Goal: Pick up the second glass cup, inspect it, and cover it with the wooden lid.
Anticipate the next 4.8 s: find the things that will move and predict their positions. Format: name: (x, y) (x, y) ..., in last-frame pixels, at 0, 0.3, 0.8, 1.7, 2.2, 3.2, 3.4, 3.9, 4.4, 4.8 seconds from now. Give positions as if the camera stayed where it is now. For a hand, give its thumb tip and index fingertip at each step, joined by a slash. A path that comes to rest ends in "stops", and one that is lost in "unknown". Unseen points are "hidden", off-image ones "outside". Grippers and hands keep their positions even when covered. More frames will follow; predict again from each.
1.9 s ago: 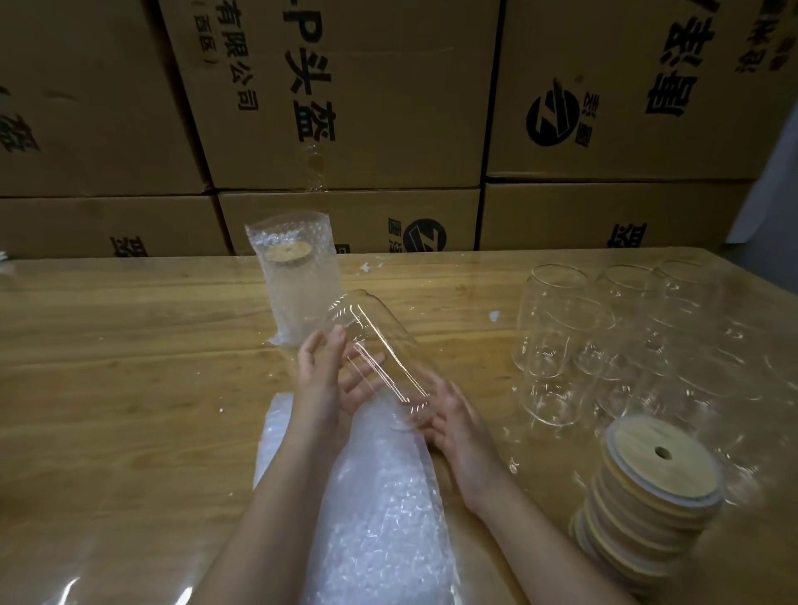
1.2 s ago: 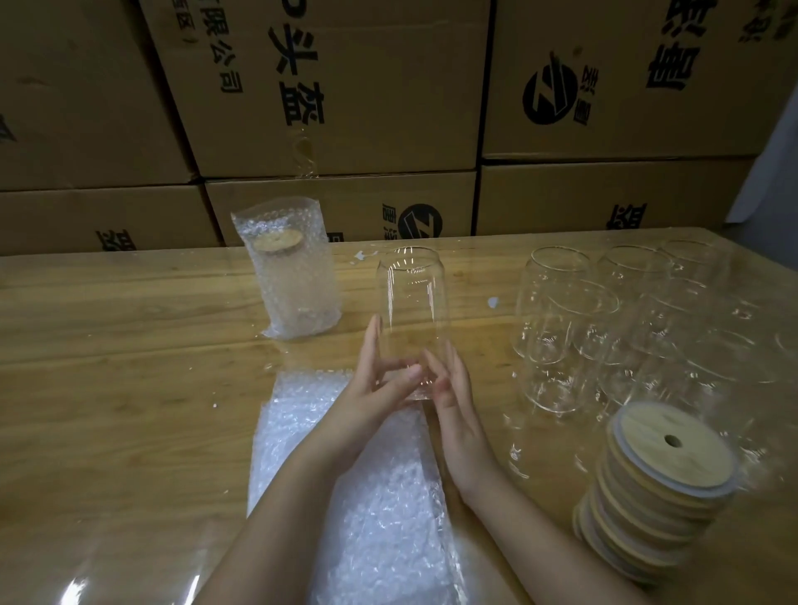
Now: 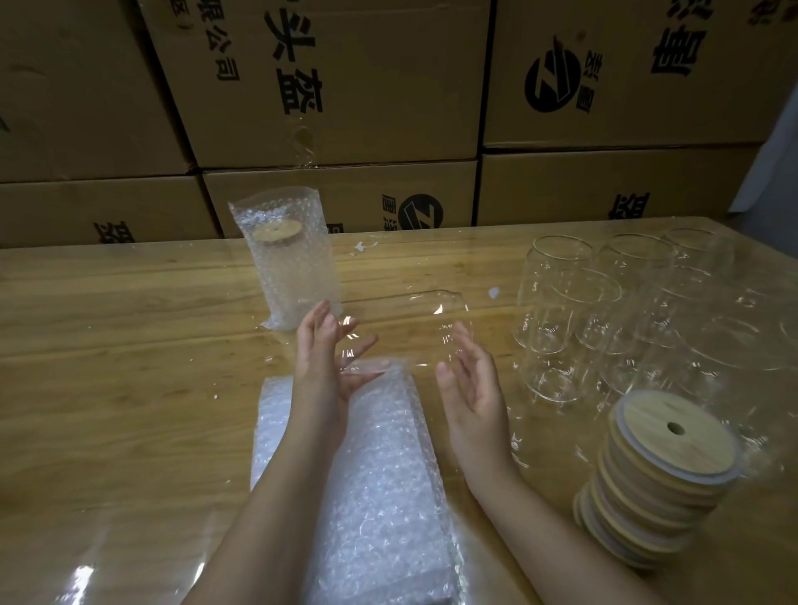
clear glass cup: (399, 331) (390, 325) (399, 340) (398, 352) (387, 329) (432, 352) (429, 350) (430, 358) (432, 347) (430, 349)
left hand: (332, 314)/(330, 297) (328, 312)/(316, 287) (329, 312)/(331, 287) (325, 313)/(339, 300) (317, 312)/(322, 306) (370, 327)/(366, 296) (373, 332)/(366, 295) (378, 336)/(376, 310) (385, 341)/(371, 297) (386, 336)/(378, 307)
right hand: (438, 367)/(448, 329) (442, 363)/(459, 319) (470, 356)/(464, 316) (475, 353)/(439, 335) (464, 356)/(437, 332) (466, 354)/(474, 333) (470, 351)/(475, 331) (479, 349)/(472, 335) (479, 350)/(481, 335) (491, 348)/(473, 339)

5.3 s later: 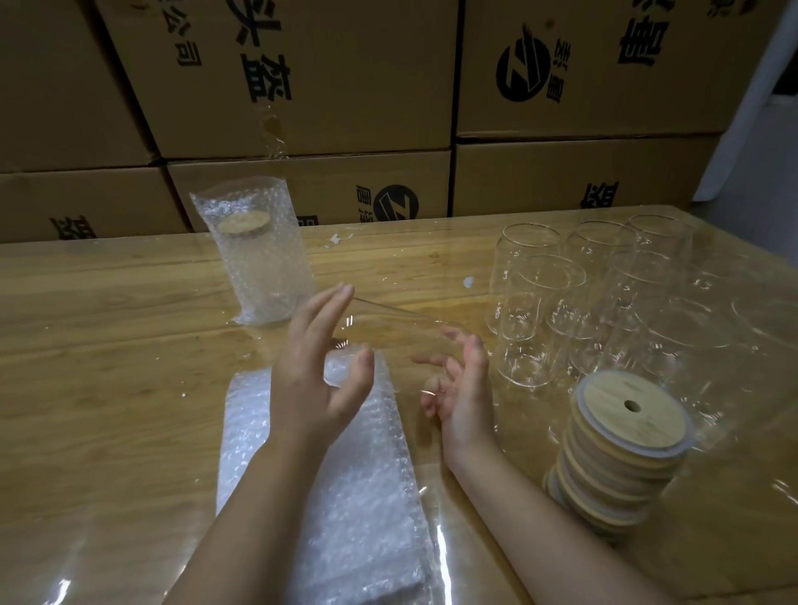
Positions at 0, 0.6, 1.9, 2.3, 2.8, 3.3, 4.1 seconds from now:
clear glass cup: (397, 346) (432, 286) (350, 262) (379, 269) (393, 265) (362, 249) (409, 263)
left hand: (363, 342)/(358, 289) (460, 326)/(434, 216) (361, 228)/(305, 201) (380, 241)/(326, 199) (409, 256)/(381, 187) (384, 236)/(323, 193) (413, 261)/(369, 193)
right hand: (469, 334)/(431, 327) (477, 238)/(468, 231) (366, 264)/(344, 225) (386, 228)/(402, 185) (426, 233)/(419, 211) (380, 251)/(378, 198) (456, 218)/(430, 200)

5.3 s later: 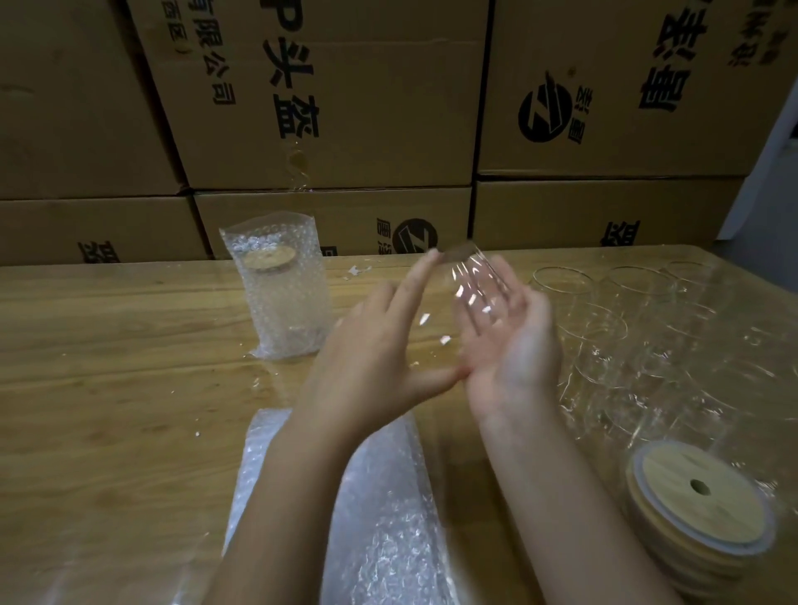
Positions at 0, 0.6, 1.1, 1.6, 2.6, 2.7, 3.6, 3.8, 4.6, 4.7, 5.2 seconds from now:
clear glass cup: (436, 312) (428, 352) (424, 352) (403, 342) (451, 364) (454, 364) (445, 368) (442, 368) (434, 362) stops
round wooden lid: (701, 493) (701, 493) (701, 493) (701, 493) (576, 329) (554, 316) (472, 312) (469, 311) (448, 307) stops
stack of wooden lids: (692, 530) (692, 530) (692, 530) (692, 530) (692, 530) (692, 530) (692, 530) (692, 530) (692, 530) (692, 530) (632, 503)
left hand: (473, 371)/(442, 239) (436, 410)/(432, 285) (455, 385)/(420, 285) (437, 371)/(372, 295) (484, 420)/(424, 309) (486, 423)/(429, 309) (480, 413)/(417, 310) (480, 410)/(413, 308) (470, 403)/(399, 308) stops
right hand: (507, 281)/(485, 260) (454, 297)/(436, 263) (434, 308)/(419, 283) (515, 449)/(501, 393) (553, 328)/(542, 270) (529, 306)/(522, 268) (452, 347)/(443, 285) (450, 348)/(440, 286) (461, 346)/(455, 258) (574, 367)/(580, 264) (590, 592)/(638, 522)

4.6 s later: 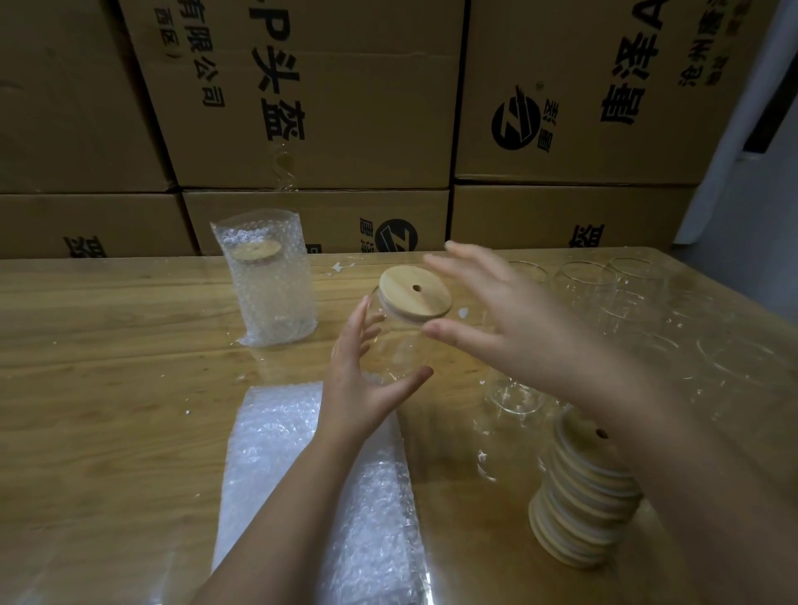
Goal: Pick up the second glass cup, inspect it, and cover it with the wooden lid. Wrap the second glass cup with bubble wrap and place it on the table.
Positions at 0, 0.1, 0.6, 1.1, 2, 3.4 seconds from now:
round wooden lid: (415, 292) (412, 291) (413, 291) (417, 296) (419, 275) hidden
stack of wooden lids: (585, 490) (585, 490) (573, 463) (551, 437) (556, 409) (556, 409)
bubble wrap bag: (322, 494) (322, 494) (322, 494) (322, 494) (322, 494) (356, 320)
left hand: (432, 373)/(372, 292) (430, 371)/(366, 290) (433, 372)/(368, 292) (432, 374)/(370, 298) (416, 338)/(377, 282) (353, 314)/(392, 294)
right hand: (418, 317)/(417, 247) (500, 327)/(508, 249) (534, 536)/(578, 479) (523, 506)/(564, 472) (399, 278)/(416, 246) (384, 263)/(363, 301)

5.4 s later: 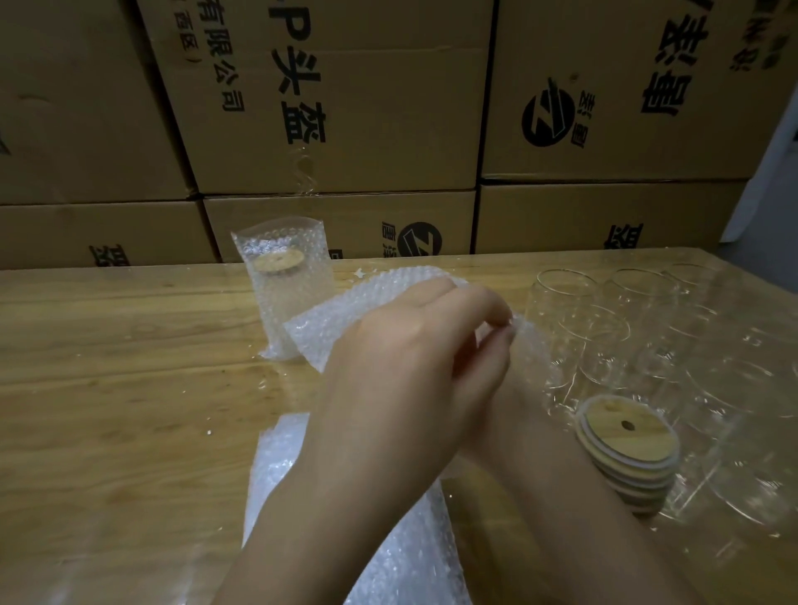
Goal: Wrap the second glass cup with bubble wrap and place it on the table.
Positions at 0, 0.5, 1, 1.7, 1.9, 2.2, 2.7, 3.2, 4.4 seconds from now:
clear glass cup: (459, 368) (459, 368) (459, 368) (456, 367) (457, 369) (455, 370) (439, 236) (412, 282) (419, 349)
round wooden lid: hidden (471, 311) (471, 311) (455, 311) (457, 313) (455, 316) (554, 207) (503, 243) (431, 308)
bubble wrap bag: (387, 312) (393, 318) (405, 351) (377, 376) (378, 374) (378, 377) (356, 342) (346, 346) (404, 357)
left hand: (509, 327)/(509, 328) (551, 397)/(554, 391) (382, 302)/(383, 293) (342, 316)/(374, 330) (336, 327)/(360, 342) (355, 320)/(368, 308) (331, 317)/(335, 268) (315, 298)/(315, 285) (386, 292)/(388, 301)

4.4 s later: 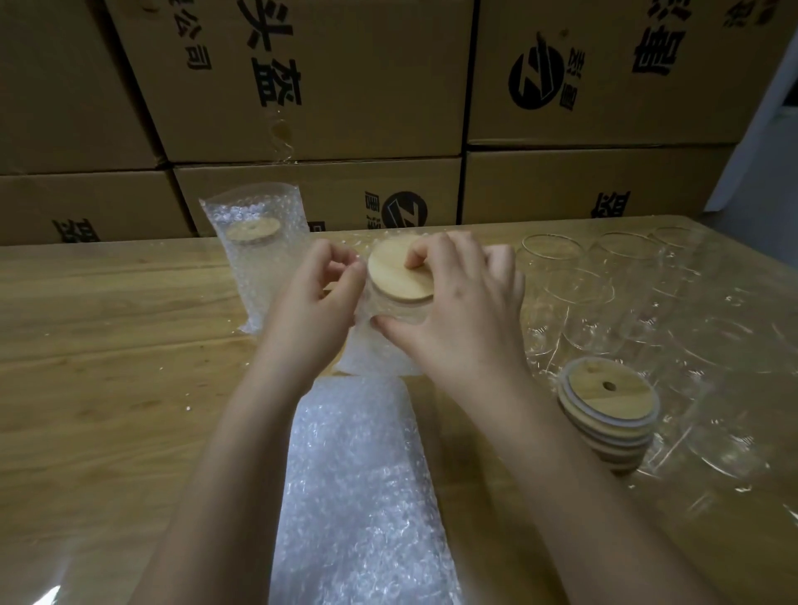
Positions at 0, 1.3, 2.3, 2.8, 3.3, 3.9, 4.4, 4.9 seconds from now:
clear glass cup: (397, 314) (382, 323) (394, 326) (417, 333) (417, 331) (419, 332) (384, 305) (351, 269)
round wooden lid: (407, 267) (379, 279) (402, 296) (415, 283) (416, 278) (413, 281) (376, 254) (341, 219)
bubble wrap bag: (380, 322) (382, 316) (394, 318) (417, 323) (415, 317) (416, 317) (385, 285) (353, 251)
left hand: (363, 256)/(366, 267) (329, 303)/(351, 295) (335, 281)/(338, 290) (378, 294)/(371, 272) (371, 278)/(345, 250) (429, 361)/(399, 290) (420, 309)/(369, 265) (377, 249)/(310, 224)
right hand: (367, 312)/(406, 265) (437, 292)/(444, 293) (472, 268)/(465, 278) (487, 252)/(482, 260) (497, 237)/(495, 226) (424, 269)/(439, 261) (432, 302)/(429, 280) (422, 337)/(412, 338)

